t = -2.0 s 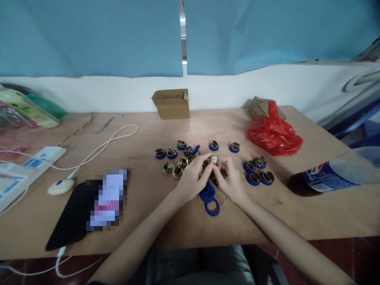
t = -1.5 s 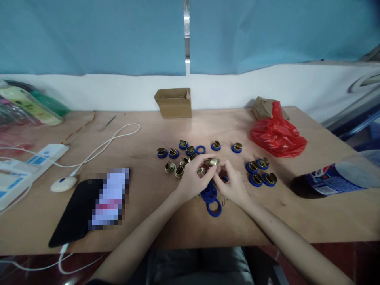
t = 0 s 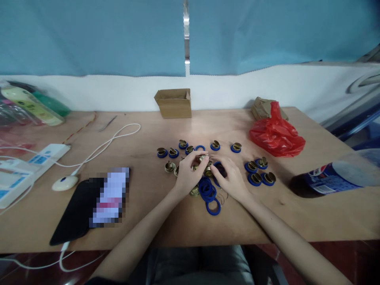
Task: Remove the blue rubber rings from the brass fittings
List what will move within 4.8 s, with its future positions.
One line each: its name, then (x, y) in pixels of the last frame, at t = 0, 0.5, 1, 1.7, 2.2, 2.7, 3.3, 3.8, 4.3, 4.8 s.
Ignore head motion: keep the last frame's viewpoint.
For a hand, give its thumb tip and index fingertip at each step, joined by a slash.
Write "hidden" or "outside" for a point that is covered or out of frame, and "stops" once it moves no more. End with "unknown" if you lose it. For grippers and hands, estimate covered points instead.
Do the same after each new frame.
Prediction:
brass fitting: (199, 161) (200, 162) (202, 163) (194, 153) (201, 156) (201, 158) (205, 163) stops
blue rubber ring: (218, 166) (218, 166) (218, 166) (221, 167) (221, 167) (223, 164) (212, 166) (217, 163) (220, 163) (219, 158)
left hand: (207, 157)/(208, 154) (209, 159)/(209, 155) (210, 161)/(211, 157) (196, 147)/(196, 148) (201, 151)/(203, 149) (212, 161)/(206, 151) (210, 170)/(212, 158) (213, 167)/(214, 158) stops
right hand: (212, 166)/(210, 160) (233, 155)/(233, 145) (238, 152)/(239, 144) (218, 170)/(215, 163) (218, 169)/(217, 163) (218, 168)/(223, 160) (208, 174)/(212, 162) (221, 166)/(211, 156) (225, 165)/(217, 159) (224, 163)/(219, 152)

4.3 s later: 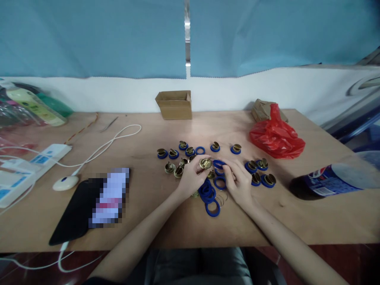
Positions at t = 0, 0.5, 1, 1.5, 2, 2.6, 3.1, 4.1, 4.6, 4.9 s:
blue rubber ring: (219, 164) (219, 159) (220, 159) (212, 163) (207, 164) (209, 162) stops
right hand: (225, 166)/(217, 160) (224, 164)/(218, 154) (220, 167)/(221, 152) (216, 169)/(214, 156) (212, 170)/(209, 158) (213, 168)/(210, 157) (214, 167)/(211, 155) (214, 168)/(211, 156) (218, 165)/(213, 157) (217, 166)/(213, 157)

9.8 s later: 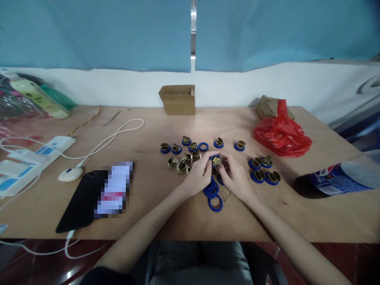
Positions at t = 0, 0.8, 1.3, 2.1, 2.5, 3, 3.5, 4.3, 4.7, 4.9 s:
brass fitting: (216, 161) (216, 160) (216, 162) (218, 160) (219, 161) (219, 163) (220, 164) (212, 158) (204, 152) (206, 154)
blue rubber ring: (214, 160) (214, 159) (215, 161) (217, 159) (219, 160) (219, 163) (220, 163) (212, 159) (204, 153) (206, 154)
left hand: (211, 160)/(221, 152) (211, 160)/(221, 152) (217, 169)/(221, 154) (218, 166)/(220, 153) (216, 159)/(220, 152) (216, 160)/(221, 157) (218, 160)/(221, 158) (218, 162)/(216, 158) (213, 158)/(204, 149) (213, 161)/(204, 148)
right hand: (220, 164)/(216, 156) (220, 163)/(217, 155) (222, 160)/(220, 156) (223, 159)/(218, 152) (224, 158)/(217, 153) (225, 157)/(219, 155) (226, 158)/(222, 155) (216, 162)/(218, 158) (228, 156)/(227, 154) (230, 155)/(229, 154)

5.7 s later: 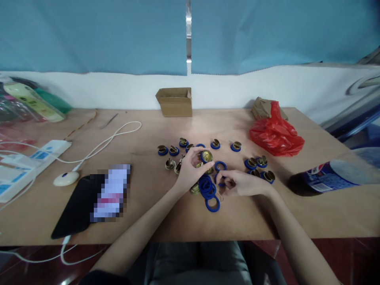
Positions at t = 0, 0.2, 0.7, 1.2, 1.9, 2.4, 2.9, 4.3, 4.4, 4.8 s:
blue rubber ring: (213, 203) (213, 203) (213, 203) (213, 203) (213, 203) (210, 189) (207, 193) stops
thin wire spring clip: hidden hidden hidden hidden (219, 193) (219, 181) (218, 174) stops
right hand: (223, 196)/(219, 187) (225, 202)/(218, 189) (223, 202)/(222, 197) (222, 200)/(220, 192) (219, 195)/(223, 194) (222, 183)/(226, 182) (221, 176)/(223, 178) (217, 175)/(223, 182) stops

